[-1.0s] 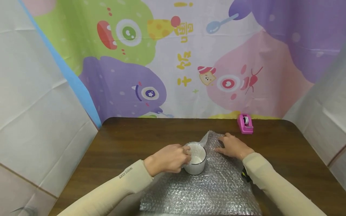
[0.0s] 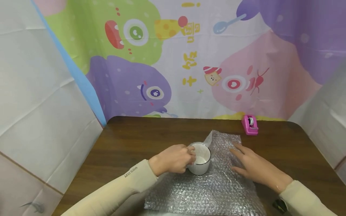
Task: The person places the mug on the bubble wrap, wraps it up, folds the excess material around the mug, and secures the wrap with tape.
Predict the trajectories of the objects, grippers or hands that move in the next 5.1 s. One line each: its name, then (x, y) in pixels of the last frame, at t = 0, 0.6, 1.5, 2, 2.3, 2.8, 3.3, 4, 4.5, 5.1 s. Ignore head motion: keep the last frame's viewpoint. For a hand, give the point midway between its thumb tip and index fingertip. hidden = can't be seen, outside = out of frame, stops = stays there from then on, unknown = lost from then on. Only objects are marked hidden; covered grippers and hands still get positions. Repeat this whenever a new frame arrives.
right hand: (226, 156) (235, 187) (241, 208) (241, 209) (241, 208) (241, 206) (242, 206) (246, 206) (244, 202) (243, 192)

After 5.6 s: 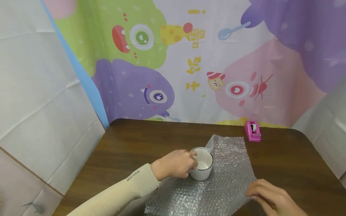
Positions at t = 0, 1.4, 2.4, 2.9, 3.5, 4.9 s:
right hand: (244, 193) (241, 182) (236, 174) (234, 171) (230, 168) (224, 161)

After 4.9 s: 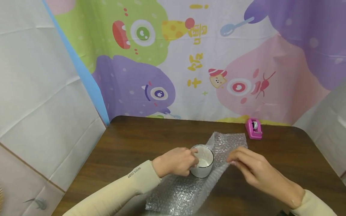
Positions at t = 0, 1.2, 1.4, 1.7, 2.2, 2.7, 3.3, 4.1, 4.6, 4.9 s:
right hand: (225, 159) (218, 153) (217, 152) (215, 151) (213, 149) (210, 147) (208, 144) (205, 147) (208, 148) (211, 149)

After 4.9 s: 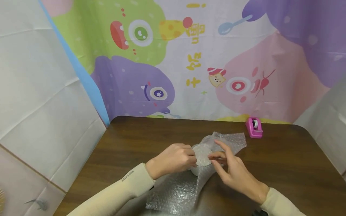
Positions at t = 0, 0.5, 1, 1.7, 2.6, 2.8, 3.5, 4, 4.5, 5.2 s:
right hand: (210, 149) (208, 158) (209, 160) (201, 163) (200, 160) (199, 160) (197, 161) (196, 163) (197, 164) (201, 166)

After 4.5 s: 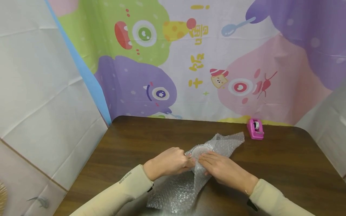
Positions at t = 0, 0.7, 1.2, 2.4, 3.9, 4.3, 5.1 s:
left hand: (188, 164) (187, 163) (187, 164) (187, 163) (173, 183) (166, 197) (163, 195)

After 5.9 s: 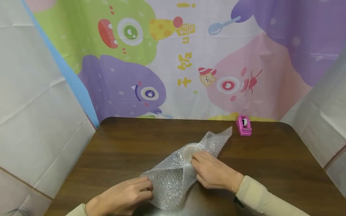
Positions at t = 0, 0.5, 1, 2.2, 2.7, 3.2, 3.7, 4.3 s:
left hand: (147, 194) (152, 186) (152, 182) (161, 173) (165, 171) (170, 169) (174, 167) (176, 166)

